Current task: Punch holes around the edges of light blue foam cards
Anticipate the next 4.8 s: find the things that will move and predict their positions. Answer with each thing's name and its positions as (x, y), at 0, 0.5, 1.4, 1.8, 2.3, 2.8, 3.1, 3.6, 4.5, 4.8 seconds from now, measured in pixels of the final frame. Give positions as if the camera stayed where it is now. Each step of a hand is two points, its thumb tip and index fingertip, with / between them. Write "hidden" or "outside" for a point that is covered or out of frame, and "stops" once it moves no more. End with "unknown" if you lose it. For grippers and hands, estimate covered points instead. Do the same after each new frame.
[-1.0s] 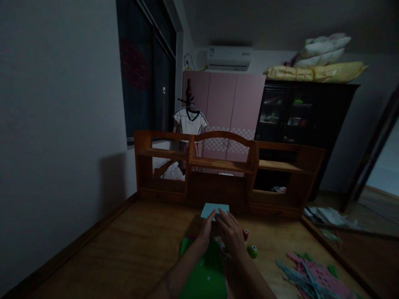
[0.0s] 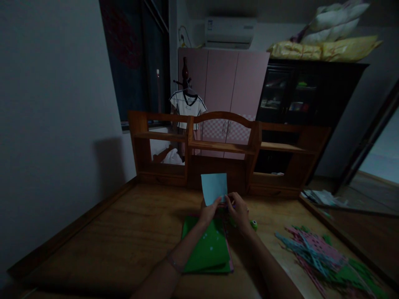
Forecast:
light blue foam card: (214, 188) (215, 184) (219, 180) (221, 180) (220, 181) (220, 181) (219, 181) stops
right hand: (228, 197)/(226, 200) (225, 199)/(224, 203) (226, 199)/(226, 202) (226, 199)/(226, 203) (226, 199)/(226, 203) (226, 199)/(226, 202) (226, 199)/(226, 202) (227, 199)/(226, 202) (235, 194)/(233, 202) (236, 193)/(233, 200)

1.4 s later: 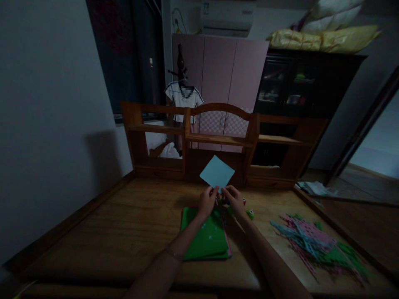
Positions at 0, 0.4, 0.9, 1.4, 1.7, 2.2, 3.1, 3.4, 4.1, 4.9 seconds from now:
right hand: (224, 190)/(224, 194) (224, 190)/(224, 194) (224, 190)/(224, 194) (224, 190)/(224, 194) (224, 190)/(224, 194) (224, 190)/(224, 193) (233, 185)/(231, 193) (234, 185)/(231, 192) (232, 186)/(232, 193) (227, 187)/(225, 190)

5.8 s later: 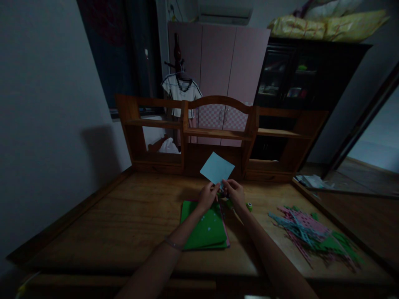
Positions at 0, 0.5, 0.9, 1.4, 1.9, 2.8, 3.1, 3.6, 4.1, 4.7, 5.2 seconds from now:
light blue foam card: (217, 169) (216, 169) (215, 170) (213, 169) (210, 168) (196, 168) (192, 169) stops
left hand: (220, 185)/(220, 187) (221, 185)/(220, 189) (220, 185)/(220, 192) (219, 184)/(219, 191) (217, 182)/(217, 189) (206, 178)/(209, 185) (203, 178)/(207, 184) stops
right hand: (225, 182)/(224, 185) (226, 181)/(224, 185) (231, 178)/(227, 183) (233, 178)/(226, 184) (230, 179)/(226, 187) (221, 195)/(229, 196) (221, 197)/(228, 197) (222, 195)/(229, 197) stops

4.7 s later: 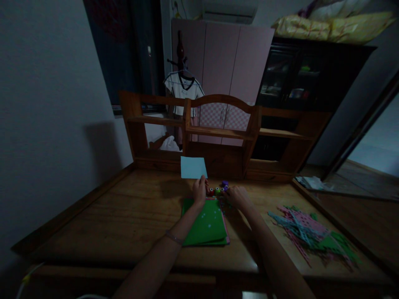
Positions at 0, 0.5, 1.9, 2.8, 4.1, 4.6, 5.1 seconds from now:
light blue foam card: (193, 168) (194, 168) (206, 167) (205, 168) (205, 171) (207, 172) (209, 172)
left hand: (204, 176)/(207, 183) (203, 176)/(207, 183) (216, 180)/(214, 187) (216, 180)/(216, 185) (215, 182)/(213, 194) unknown
right hand: (223, 192)/(229, 195) (223, 191)/(229, 195) (222, 190)/(229, 195) (222, 191)/(229, 195) (222, 191)/(229, 196) (221, 191)/(229, 196) (222, 187)/(225, 185)

